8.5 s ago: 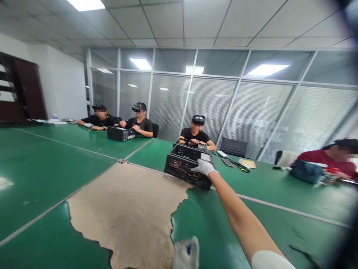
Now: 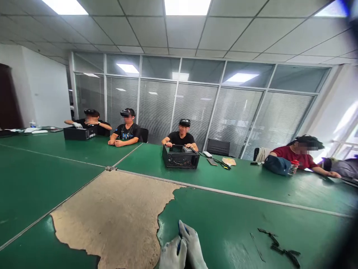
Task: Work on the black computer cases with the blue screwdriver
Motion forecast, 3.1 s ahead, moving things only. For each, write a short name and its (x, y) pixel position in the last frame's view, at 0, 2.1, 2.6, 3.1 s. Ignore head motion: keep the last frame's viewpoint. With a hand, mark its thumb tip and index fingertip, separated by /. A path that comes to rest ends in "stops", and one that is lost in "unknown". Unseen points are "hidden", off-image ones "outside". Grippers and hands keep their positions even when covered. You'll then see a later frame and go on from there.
black open computer case: (181, 157) (179, 170) (181, 169) (181, 183)
right hand: (180, 228)/(178, 230) (183, 174)/(185, 164) (183, 174)/(186, 166) (183, 191)/(186, 177)

